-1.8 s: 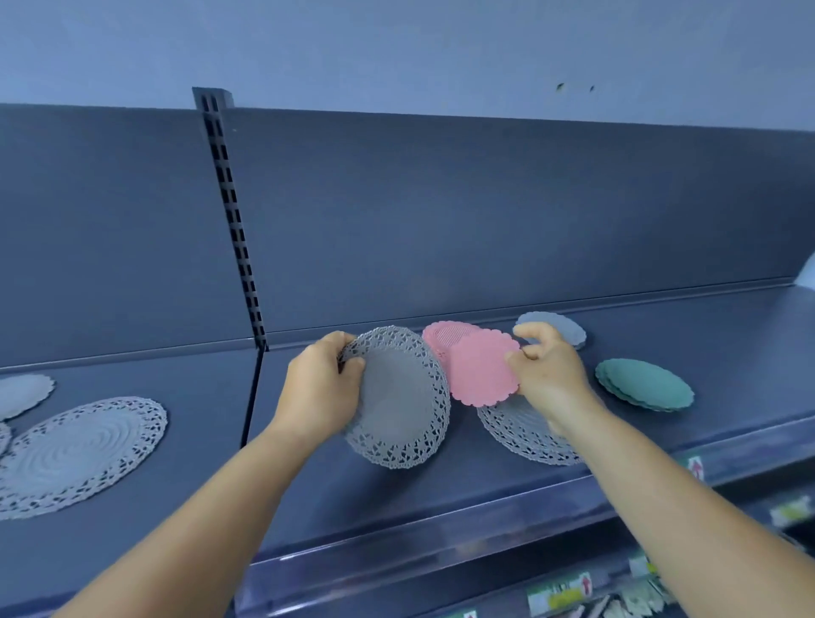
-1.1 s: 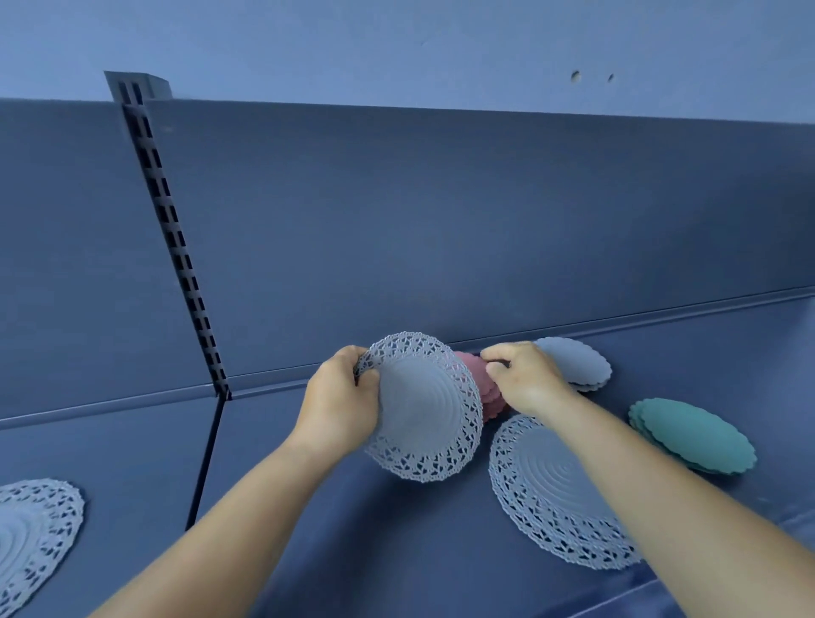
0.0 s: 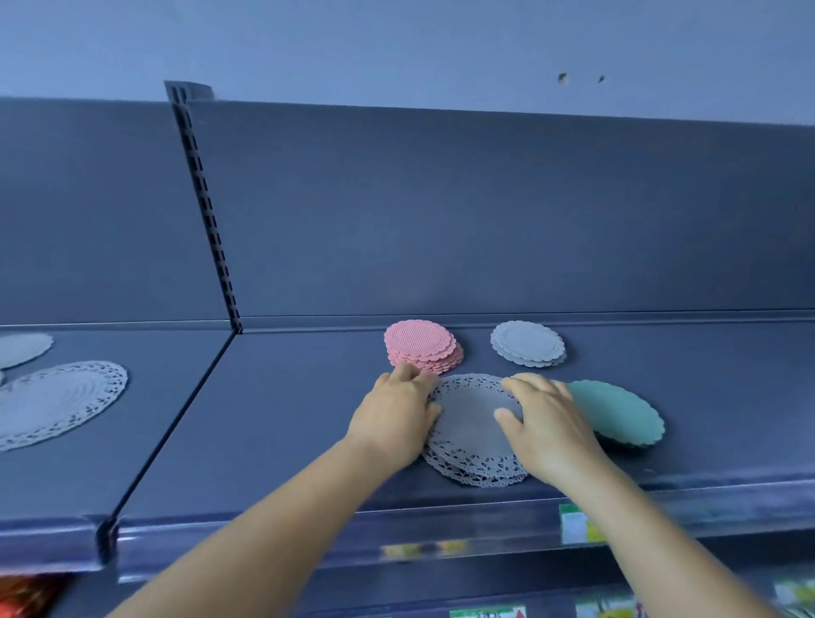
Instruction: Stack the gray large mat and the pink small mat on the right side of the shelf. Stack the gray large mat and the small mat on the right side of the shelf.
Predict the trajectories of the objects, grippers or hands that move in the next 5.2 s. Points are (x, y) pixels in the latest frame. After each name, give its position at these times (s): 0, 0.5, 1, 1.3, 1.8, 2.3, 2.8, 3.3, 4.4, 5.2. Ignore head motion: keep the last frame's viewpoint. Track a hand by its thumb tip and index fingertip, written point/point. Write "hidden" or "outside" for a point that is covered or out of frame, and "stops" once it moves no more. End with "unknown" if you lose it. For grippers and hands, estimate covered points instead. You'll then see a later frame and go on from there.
large gray lace mat: (474, 426) (502, 418) (502, 418) (502, 418) (502, 418) (502, 418) (502, 418) hidden hidden hidden
large gray lace mat: (53, 403) (53, 403) (53, 403) (53, 403) (65, 410) (65, 421) (104, 424) (391, 424) (475, 421) (475, 421)
small gray mat: hidden outside outside outside outside outside outside (279, 419) (512, 344) (529, 339)
left hand: (435, 397)/(432, 379) (240, 411)/(239, 357) outside outside outside outside outside (265, 381)/(267, 385) (490, 332)/(493, 316) (504, 341)/(504, 334)
right hand: (497, 400)/(501, 369) (270, 417)/(288, 364) outside/(2, 379) outside outside/(79, 352) (78, 393)/(89, 378) (119, 397)/(125, 379) (438, 405)/(436, 387) (553, 341)/(551, 328) (546, 334)/(539, 315)

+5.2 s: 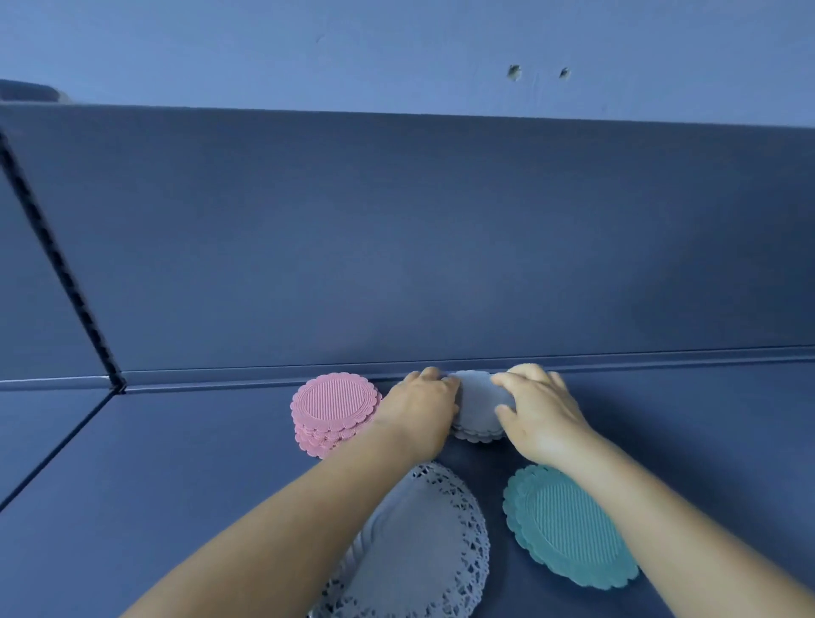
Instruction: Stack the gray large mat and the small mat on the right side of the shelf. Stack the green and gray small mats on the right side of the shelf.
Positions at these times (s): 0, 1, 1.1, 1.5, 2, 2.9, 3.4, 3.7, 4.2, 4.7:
small gray mat: (478, 401) (447, 400) stops
small green mat: outside outside outside outside outside outside outside outside (175, 524) (374, 469)
small gray mat: outside outside outside outside outside outside outside outside (276, 511) (473, 468)
left hand: (446, 404)/(448, 393) outside outside outside outside outside outside outside (154, 460)/(162, 459) (350, 416)/(366, 405)
right hand: (497, 397)/(493, 368) outside outside outside outside outside outside outside (296, 499)/(276, 482) (518, 459)/(506, 438)

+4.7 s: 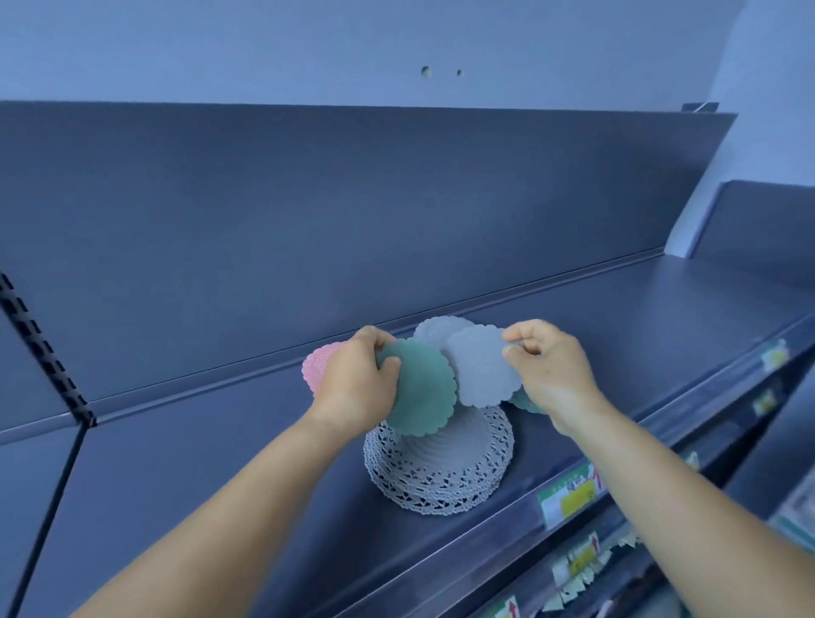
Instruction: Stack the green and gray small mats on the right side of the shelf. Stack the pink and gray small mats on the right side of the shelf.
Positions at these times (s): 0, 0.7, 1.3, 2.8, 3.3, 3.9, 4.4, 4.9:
small green mat: (416, 386) (431, 346) (543, 369) hidden hidden hidden hidden hidden
small gray mat: (483, 364) (455, 331) (446, 338) stops
left hand: (389, 351)/(395, 343) (401, 328)/(410, 321) (516, 359)/(500, 342) outside outside outside outside outside
right hand: (512, 347)/(502, 335) (464, 328)/(460, 317) (541, 358)/(530, 335) outside outside outside outside outside

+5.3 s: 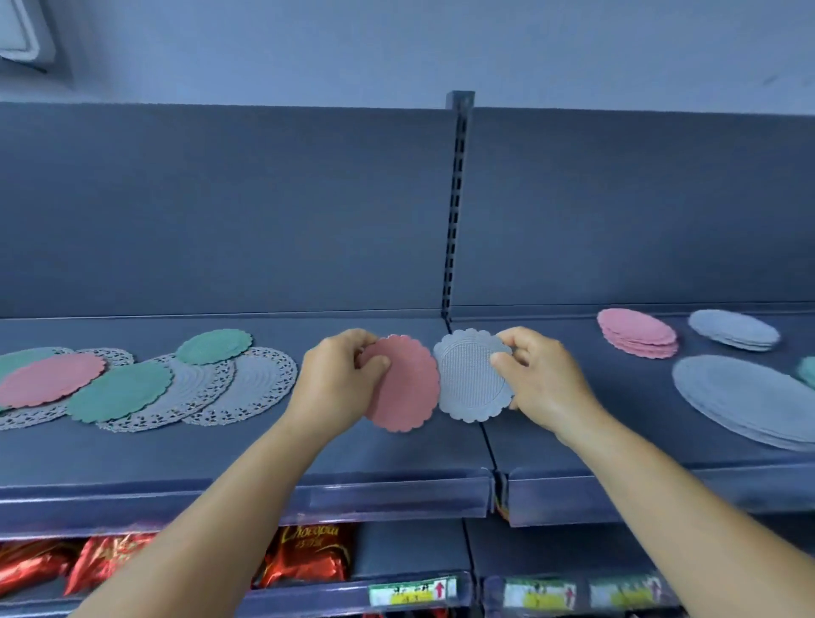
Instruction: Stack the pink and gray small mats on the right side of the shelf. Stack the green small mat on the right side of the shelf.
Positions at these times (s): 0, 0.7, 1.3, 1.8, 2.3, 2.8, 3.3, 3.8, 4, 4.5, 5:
small pink mat: (401, 382) (638, 341) (651, 317) (645, 329) (631, 326) stops
small gray mat: (472, 375) (711, 353) (753, 315) (730, 327) (740, 322) stops
small green mat: (120, 391) (120, 391) (120, 391) (120, 391) (120, 391) (120, 391) (120, 391) (120, 391) (146, 378) (132, 382) (209, 364)
small green mat: (214, 345) (214, 345) (214, 345) (214, 345) (214, 345) (214, 345) (214, 345) (214, 345) (216, 349) (240, 348) (310, 355)
left hand: (380, 354)/(386, 350) (616, 315)/(617, 314) (630, 300)/(625, 283) (635, 324)/(635, 312) (605, 325)/(586, 299) (401, 392)/(388, 349) (214, 415)/(202, 368) (145, 375)/(130, 348) (151, 378)/(137, 351) (112, 374)/(108, 345) (190, 339)/(191, 336)
right hand: (497, 353)/(485, 357) (752, 339)/(735, 339) (792, 306)/(776, 304) (753, 315)/(738, 308) (661, 326)/(645, 298) (453, 384)/(443, 344) (277, 404)/(278, 362) (212, 352)/(220, 322) (203, 350)/(223, 317) (245, 334)/(253, 311) (331, 336)/(327, 336)

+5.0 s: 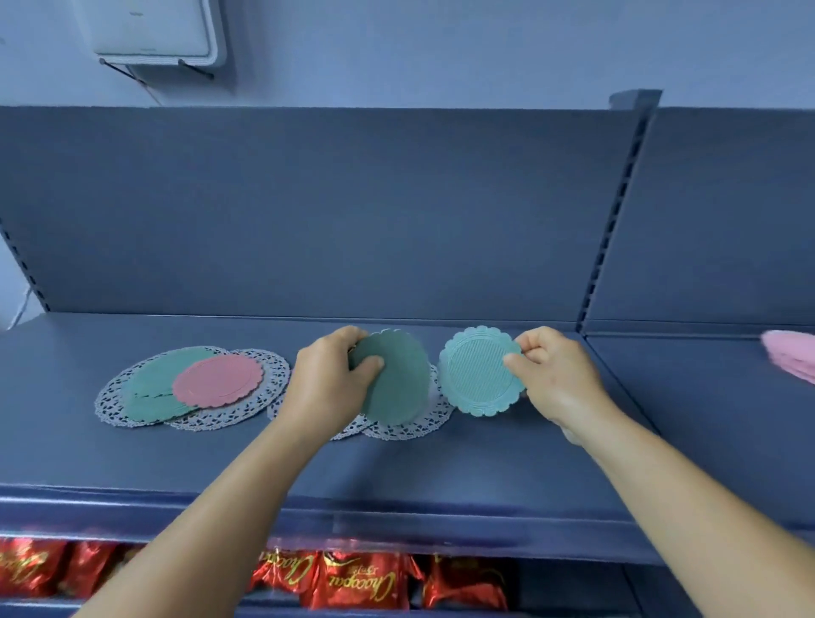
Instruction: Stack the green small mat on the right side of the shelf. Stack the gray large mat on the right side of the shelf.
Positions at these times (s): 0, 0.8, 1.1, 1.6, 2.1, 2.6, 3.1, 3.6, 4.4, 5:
small green mat: (393, 377) outside outside outside outside outside outside stops
small green mat: (481, 371) outside outside outside outside hidden hidden hidden hidden hidden
large gray lace mat: (280, 408) (280, 408) (280, 408) (280, 408) (280, 408) (280, 408) (280, 408) (280, 408) (280, 408) (339, 396)
large gray lace mat: (420, 418) (420, 418) (420, 418) (420, 418) (420, 418) (420, 418) (420, 418) (420, 418) (420, 418) (409, 406)
left hand: (375, 351)/(377, 348) outside outside outside outside outside outside outside/(798, 384) (465, 440)/(429, 395) (354, 404)/(327, 389)
right hand: (509, 353)/(509, 353) outside outside outside outside outside outside outside (511, 430)/(487, 386) (401, 397)/(403, 340)

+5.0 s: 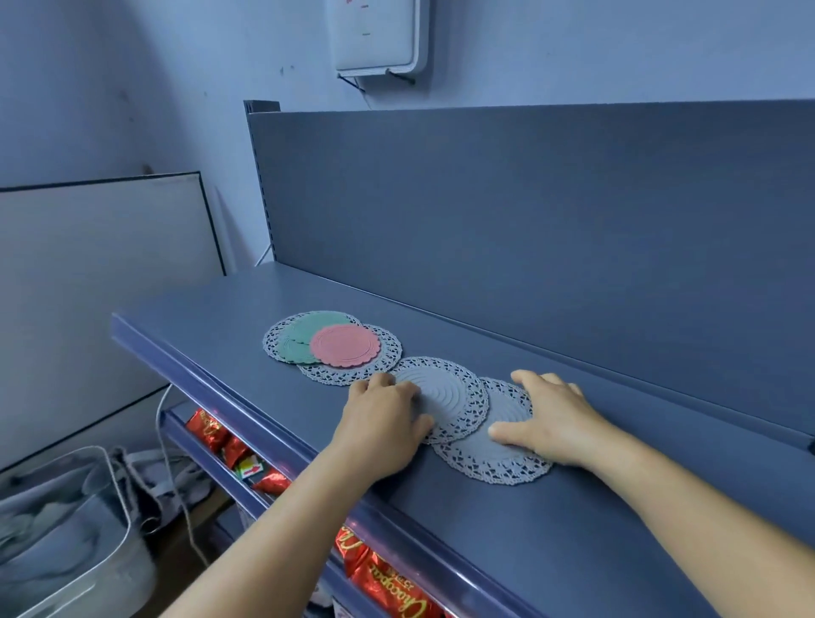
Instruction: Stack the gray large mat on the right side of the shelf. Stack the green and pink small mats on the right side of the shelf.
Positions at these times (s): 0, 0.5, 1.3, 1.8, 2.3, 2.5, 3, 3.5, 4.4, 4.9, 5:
large gray lace mat: (434, 399) (482, 434) outside hidden hidden hidden hidden hidden hidden hidden hidden
large gray lace mat: (497, 440) (554, 489) outside hidden hidden hidden hidden hidden hidden hidden hidden
left hand: (432, 413)/(417, 388) (431, 412)/(426, 384) outside outside unknown
right hand: (484, 426)/(514, 367) (566, 435)/(568, 428) outside unknown

